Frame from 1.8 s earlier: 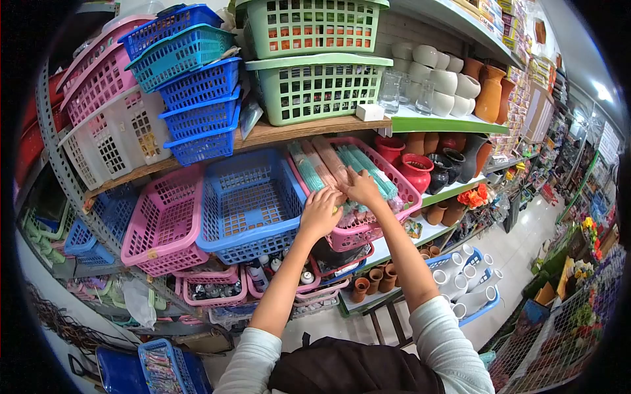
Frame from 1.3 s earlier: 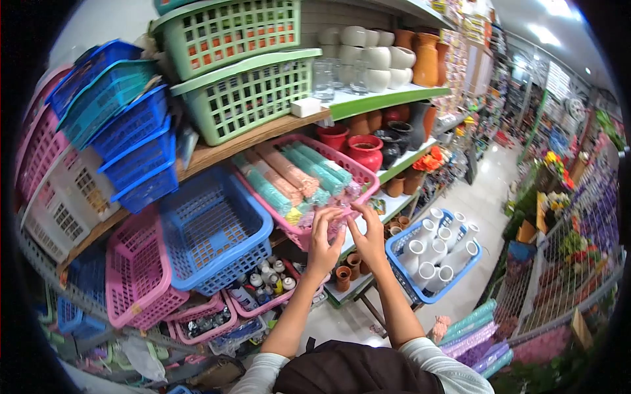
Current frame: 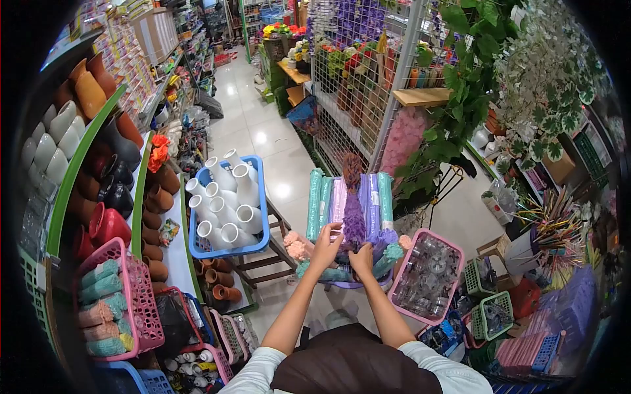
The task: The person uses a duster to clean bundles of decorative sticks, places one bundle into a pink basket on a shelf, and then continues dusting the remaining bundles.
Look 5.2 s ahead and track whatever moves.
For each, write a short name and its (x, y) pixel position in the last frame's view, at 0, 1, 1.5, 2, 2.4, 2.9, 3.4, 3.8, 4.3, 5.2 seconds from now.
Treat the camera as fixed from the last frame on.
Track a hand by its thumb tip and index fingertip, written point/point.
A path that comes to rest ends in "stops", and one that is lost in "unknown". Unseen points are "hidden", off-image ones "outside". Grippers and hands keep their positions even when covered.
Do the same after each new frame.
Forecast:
brown and purple duster: (353, 209) (372, 201) (358, 181) (340, 242) (349, 193) (350, 177) (353, 164) (331, 209) (341, 224) (348, 194)
pink stick bundle: (338, 202) (347, 204) (341, 190) (311, 173) (317, 185) (310, 190) (308, 199) (302, 188) (292, 179) (305, 201)
left hand: (342, 235)/(339, 224) (350, 227)/(338, 221) (340, 215)/(332, 193) (293, 198)/(307, 196) (309, 207)/(320, 198) (292, 195)/(311, 189) (294, 199)/(314, 203) (286, 201)/(299, 196) (277, 189)/(298, 188) (294, 194)/(313, 194)
right hand: (350, 252)/(365, 244) (366, 252)/(366, 256) (387, 251)/(390, 247) (413, 259)/(417, 252) (420, 229)/(424, 227) (415, 223)/(419, 220) (411, 219)/(414, 216) (406, 231)/(412, 228) (413, 239)/(418, 235) (412, 234)/(416, 231)

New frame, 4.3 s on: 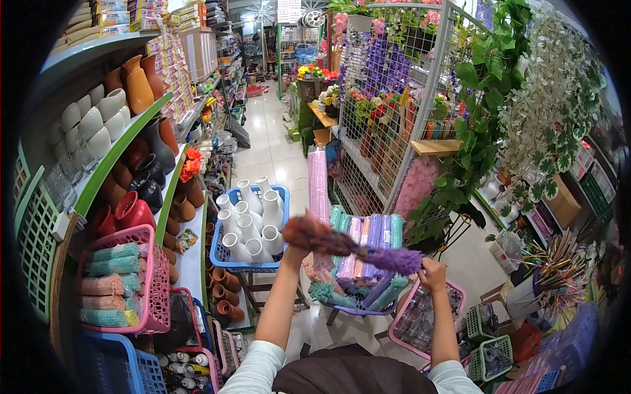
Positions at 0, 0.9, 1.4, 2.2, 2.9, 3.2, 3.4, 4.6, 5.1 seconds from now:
brown and purple duster: (357, 250) (365, 224) (377, 210) (366, 229) (359, 248) stops
pink stick bundle: (319, 207) (328, 227) (333, 238) (339, 252) (335, 259) (291, 244) (247, 250) (99, 272) (98, 271)
left hand: (308, 211)/(324, 213) (322, 217)/(337, 220) (327, 219)/(340, 227) (331, 236)/(344, 243) (326, 246)/(339, 253) (277, 243)/(291, 239) (228, 253)/(238, 243) (125, 292)/(115, 278) (124, 288)/(116, 281)
right hand: (418, 268)/(423, 264) (417, 263)/(421, 261) (416, 260)/(421, 260) (364, 277)/(369, 278) (351, 271)/(352, 268) (309, 281)/(307, 267) (278, 290)/(275, 272) (118, 270)/(109, 264) (114, 273)/(109, 262)

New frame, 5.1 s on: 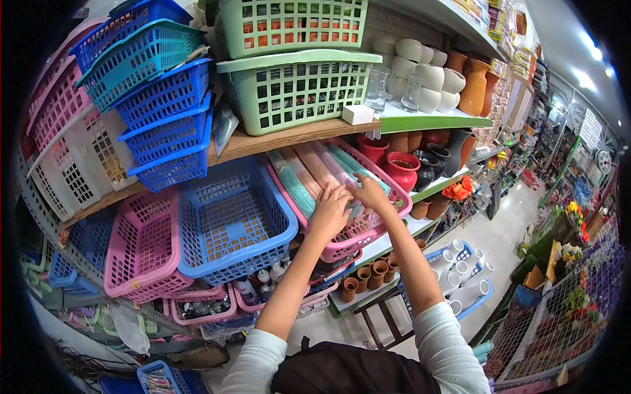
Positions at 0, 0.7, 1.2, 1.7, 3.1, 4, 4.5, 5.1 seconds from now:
brown and purple duster: (460, 385) (460, 385) (460, 385) (466, 384) outside (490, 383) (506, 377) (505, 368)
purple stick bundle: outside outside outside outside (481, 386) (494, 358) (482, 356) (466, 349)
left hand: (348, 208)/(350, 197) (416, 291)/(421, 281) (458, 370)/(466, 364) (453, 388)/(463, 386) (469, 390)/(470, 393) (479, 361)/(486, 362) (472, 358)/(482, 357) (464, 341)/(478, 344)
right hand: (350, 188)/(354, 176) (422, 291)/(425, 282) (455, 379)/(462, 378) outside outside outside outside outside

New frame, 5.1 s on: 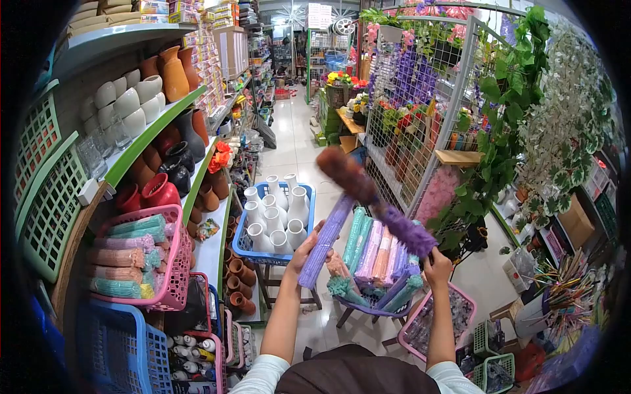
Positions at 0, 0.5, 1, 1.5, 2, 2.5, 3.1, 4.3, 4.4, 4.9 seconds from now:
brown and purple duster: (380, 207) (378, 215) (366, 230) (352, 270) (346, 273) (384, 235) (379, 243) stops
purple stick bundle: (327, 236) (335, 237) (329, 233) (317, 229) (325, 241) (359, 260) (350, 256) (158, 232) (148, 227) (116, 242)
left hand: (312, 236)/(327, 224) (326, 239)/(335, 228) (318, 236)/(333, 235) (305, 229)/(324, 233) (315, 241)/(329, 241) (356, 253)/(364, 260) (345, 248)/(354, 252) (162, 257)/(147, 245) (152, 254)/(135, 245) (140, 265)/(127, 253)
right hand: (426, 256)/(430, 253) (422, 264)/(426, 260) (421, 265)/(424, 262) (414, 285)/(420, 280) (392, 305)/(397, 301) (378, 271)/(381, 275) (363, 262)/(362, 259) (178, 236)/(175, 230) (164, 233)/(164, 225) (125, 244)/(121, 231)

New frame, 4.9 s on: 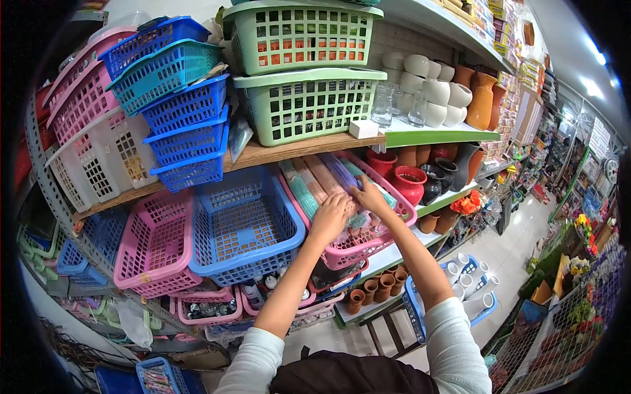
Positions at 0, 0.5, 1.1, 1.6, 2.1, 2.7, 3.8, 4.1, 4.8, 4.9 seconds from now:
brown and purple duster: outside outside outside outside outside (466, 393) (488, 391) (510, 377) (477, 378) (474, 380)
teal stick bundle: (469, 371) (469, 371) (469, 371) (469, 371) (469, 371) (469, 371) (491, 365) (528, 336) (523, 324) (522, 324)
left hand: (346, 215)/(347, 197) (345, 215)/(349, 199) (358, 223)/(357, 209) (427, 296)/(436, 282) (459, 373)/(468, 366) (462, 378)/(470, 370) (481, 368)/(483, 364) (514, 345)/(521, 344) (509, 329)/(512, 338) (509, 326)/(512, 340)
right hand: (351, 188)/(357, 176) (350, 195)/(352, 186) (369, 230)/(374, 215) (430, 294)/(440, 282) (458, 381)/(467, 379) outside outside outside outside outside

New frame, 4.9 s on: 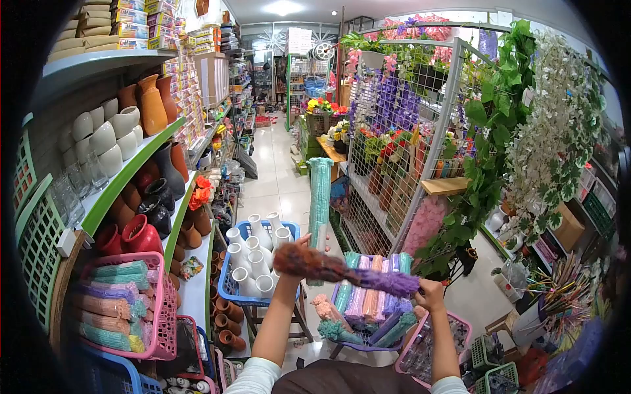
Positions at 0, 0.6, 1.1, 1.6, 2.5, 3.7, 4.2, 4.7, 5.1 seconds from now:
brown and purple duster: (351, 275) (355, 271) (355, 276) (346, 274) (379, 224) (369, 224) (348, 271) (363, 246) (387, 252)
teal stick bundle: (318, 219) (324, 223) (318, 220) (310, 226) (337, 239) (329, 250) (324, 254) (343, 267) (350, 271)
left hand: (309, 233)/(326, 235) (310, 237)/(324, 235) (307, 231)/(323, 229) (300, 230)/(321, 230) (328, 241)/(342, 241) (320, 241)/(335, 245) (311, 246)/(329, 247) (344, 260)/(348, 258) (351, 264)/(353, 270)
right hand: (412, 289)/(414, 282) (413, 287)/(414, 281) (412, 290)/(415, 284) (405, 290)/(408, 284) (416, 273)/(421, 270) (405, 276)/(411, 273) (391, 308)/(395, 303) (371, 289)/(373, 291) (393, 283)/(390, 287)

